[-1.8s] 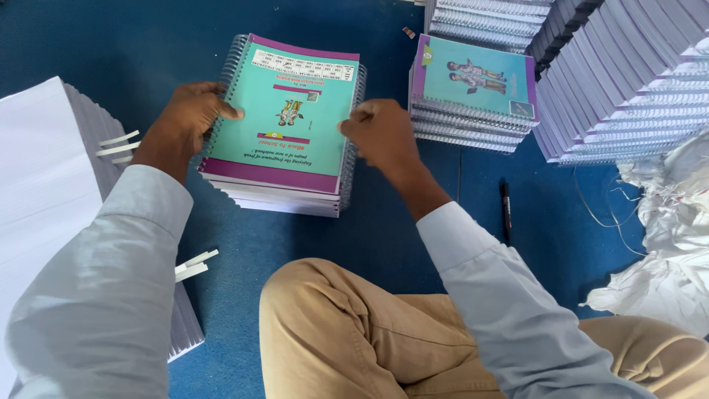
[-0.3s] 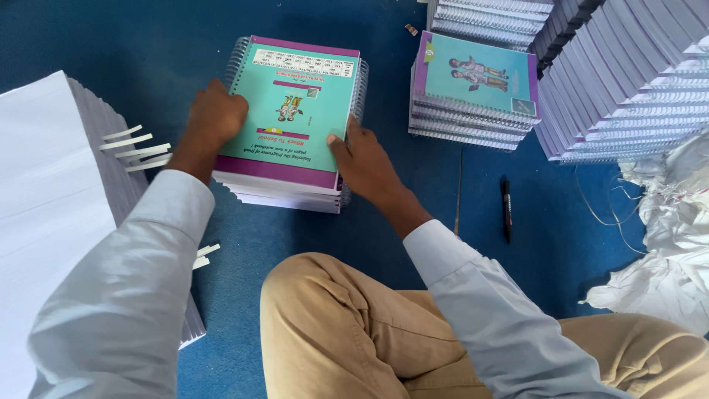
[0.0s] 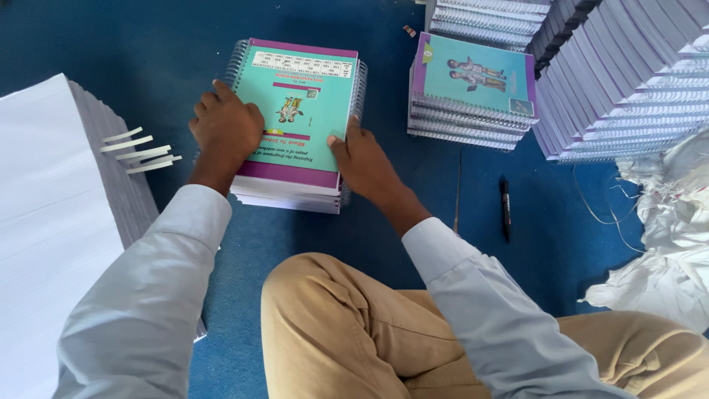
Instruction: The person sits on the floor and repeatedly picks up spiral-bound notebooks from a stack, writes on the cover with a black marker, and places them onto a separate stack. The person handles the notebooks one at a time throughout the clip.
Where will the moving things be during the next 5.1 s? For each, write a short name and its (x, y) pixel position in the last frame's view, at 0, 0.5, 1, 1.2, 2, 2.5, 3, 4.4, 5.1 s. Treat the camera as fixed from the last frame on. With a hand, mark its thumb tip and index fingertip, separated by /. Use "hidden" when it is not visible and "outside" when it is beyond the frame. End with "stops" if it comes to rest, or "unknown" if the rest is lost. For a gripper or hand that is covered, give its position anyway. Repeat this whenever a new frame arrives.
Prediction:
teal spiral notebook: (474, 76) (474, 76) (474, 76) (474, 76) (474, 76) (474, 76) (472, 85) (499, 113) (449, 199)
black marker: (505, 208) (505, 208) (505, 208) (505, 208) (533, 209) (559, 203) stops
left hand: (248, 104)/(210, 79) (297, 95)/(256, 37) (434, 174)/(430, 142) (416, 203)/(414, 177) (414, 215)/(411, 191) (424, 217)/(418, 193) (433, 227)/(425, 203) (436, 191)/(424, 186) (409, 207)/(397, 193)
right hand: (332, 137)/(355, 118) (404, 155)/(412, 143) (492, 214)/(504, 225) (489, 221)/(506, 238) (503, 233)/(511, 245) (481, 167)/(501, 149) (473, 142)/(475, 120) (531, 123)/(537, 101) (480, 207)/(486, 197)

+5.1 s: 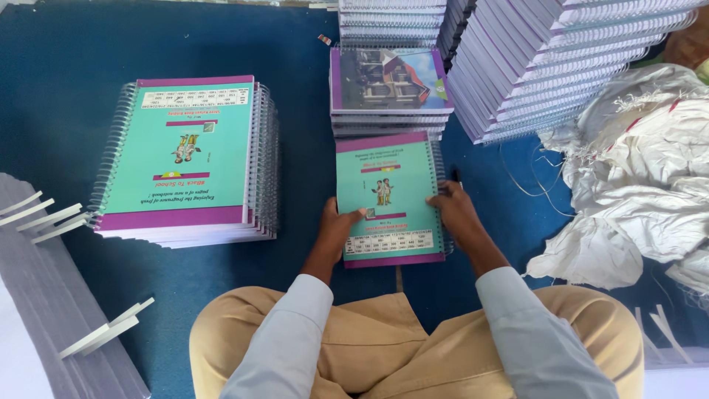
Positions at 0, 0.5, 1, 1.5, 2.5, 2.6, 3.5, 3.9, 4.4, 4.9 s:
black marker: (456, 180) (456, 180) (456, 180) (461, 193) (449, 226) (440, 234) (427, 238) (427, 237) (456, 207) (453, 213)
right hand: (429, 198)/(435, 186) (424, 213)/(441, 195) (419, 208)/(434, 189) (454, 205)/(470, 206) (426, 220)/(423, 220) (418, 226)/(411, 223) (407, 235)/(406, 231) (409, 235)/(406, 230) (447, 198)/(449, 222) (447, 219)/(460, 232)

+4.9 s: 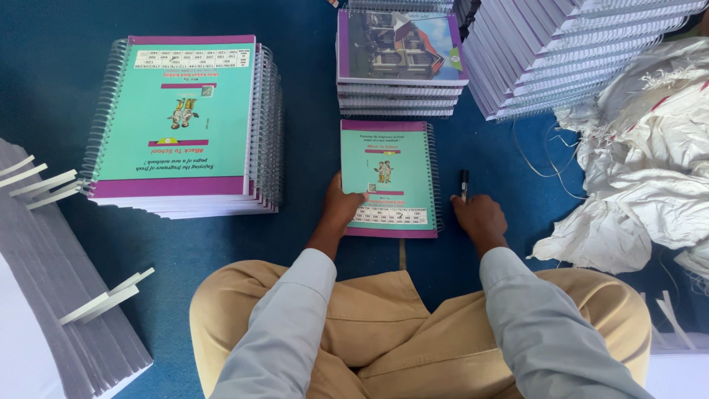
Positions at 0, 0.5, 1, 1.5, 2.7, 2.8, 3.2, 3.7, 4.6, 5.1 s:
teal spiral notebook: (388, 177) (389, 179) (392, 175) (373, 103) (169, 104) (172, 104) (174, 103) (177, 102) (192, 99) (173, 109)
black marker: (464, 191) (450, 192) stops
left hand: (366, 195)/(350, 169) (366, 191)/(355, 177) (367, 184)/(355, 157) (339, 115)/(329, 78) (171, 117)/(145, 85) (173, 116)/(151, 85) (178, 117)/(157, 97) (177, 116)/(148, 101) (174, 116)/(153, 110) (305, 90)/(295, 51)
right hand: (453, 197)/(465, 212) (442, 180)/(450, 184) (436, 180)/(432, 180) (441, 109)/(435, 108) (270, 99)/(283, 103) (271, 100)/(283, 105) (273, 97)/(284, 95) (268, 99)/(284, 103) (271, 101)/(307, 87) (349, 109)/(360, 136)

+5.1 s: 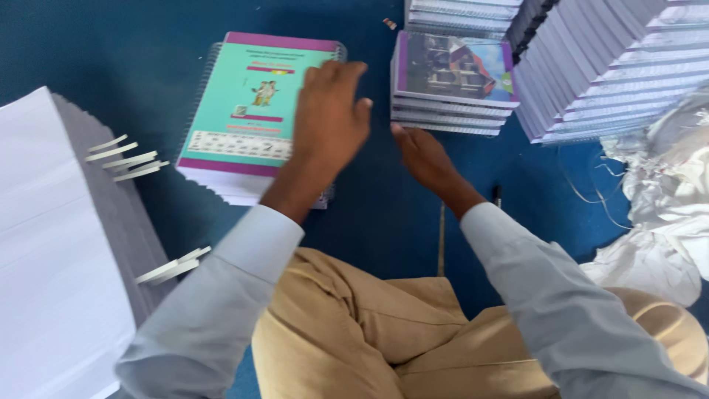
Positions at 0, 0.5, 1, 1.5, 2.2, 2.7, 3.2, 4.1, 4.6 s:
spiral notebook with house picture: (455, 69) (455, 69) (455, 69) (455, 77) (464, 90) (487, 105) (477, 107) (409, 203) (405, 203)
black marker: (496, 199) (496, 199) (496, 199) (496, 199) (496, 199) (496, 199) (496, 199) (496, 199) (505, 217)
left hand: (363, 104)/(359, 68) (421, 163)/(420, 140) (413, 170)/(411, 150) (421, 163)/(420, 142) (442, 148)/(446, 105) (449, 131)/(449, 120) (430, 114)/(416, 96) (375, 186)/(374, 187) (380, 201)/(361, 197)
right hand: (396, 125)/(402, 152) (495, 155)/(497, 173) (513, 106)/(506, 125) (503, 105)/(504, 116) (490, 138)/(496, 139) (540, 108)/(522, 118) (474, 152)/(477, 140) (432, 210)/(445, 202) (469, 210)/(485, 225)

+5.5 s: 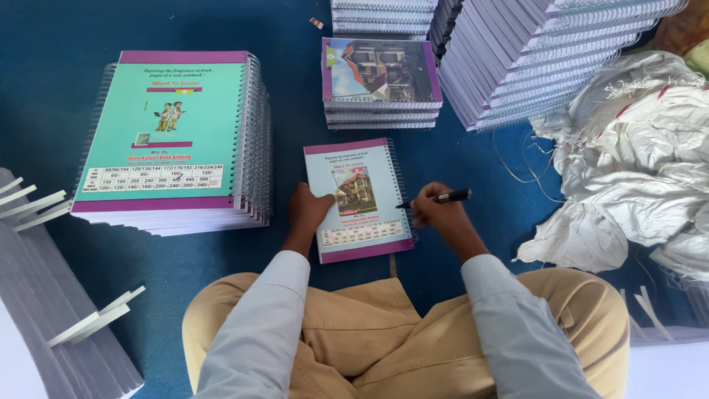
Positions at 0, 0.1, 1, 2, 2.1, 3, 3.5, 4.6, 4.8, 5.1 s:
spiral notebook with house picture: (358, 198) (358, 198) (357, 197) (357, 198) (358, 197) (360, 198) (358, 199) (362, 190) (363, 183) (369, 164)
black marker: (435, 199) (430, 205) (418, 219) (406, 225) (405, 225) (435, 199) (436, 207) (432, 203) stops
left hand: (334, 197)/(314, 190) (333, 199)/(313, 189) (335, 199)/(314, 188) (336, 198)/(313, 186) (335, 198)/(313, 186) (335, 199)/(313, 187) (334, 201)/(313, 189) (337, 189)/(330, 175) (340, 181)/(334, 164) (348, 165)/(343, 143)
right hand: (416, 196)/(417, 198) (411, 201)/(407, 201) (397, 222)/(393, 216) (387, 228)/(385, 224) (387, 228)/(385, 224) (426, 196)/(421, 217) (429, 213)/(443, 223) (407, 204)/(408, 203) (405, 202)/(408, 198) (416, 184)/(428, 174)

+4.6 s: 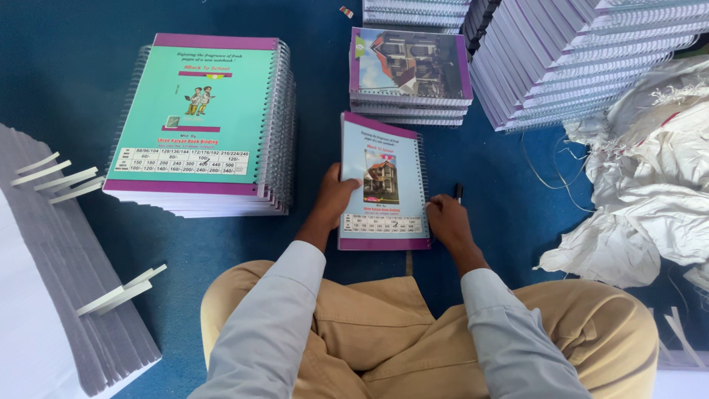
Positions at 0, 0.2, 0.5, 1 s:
spiral notebook with house picture: (383, 184) (385, 177) (394, 158) (426, 174)
left hand: (359, 181)/(353, 166) (363, 173)/(357, 156) (373, 158)/(369, 135) (425, 156)/(438, 137)
right hand: (428, 201)/(429, 200) (426, 199)/(430, 195) (440, 182)/(453, 172) (438, 160)/(432, 91)

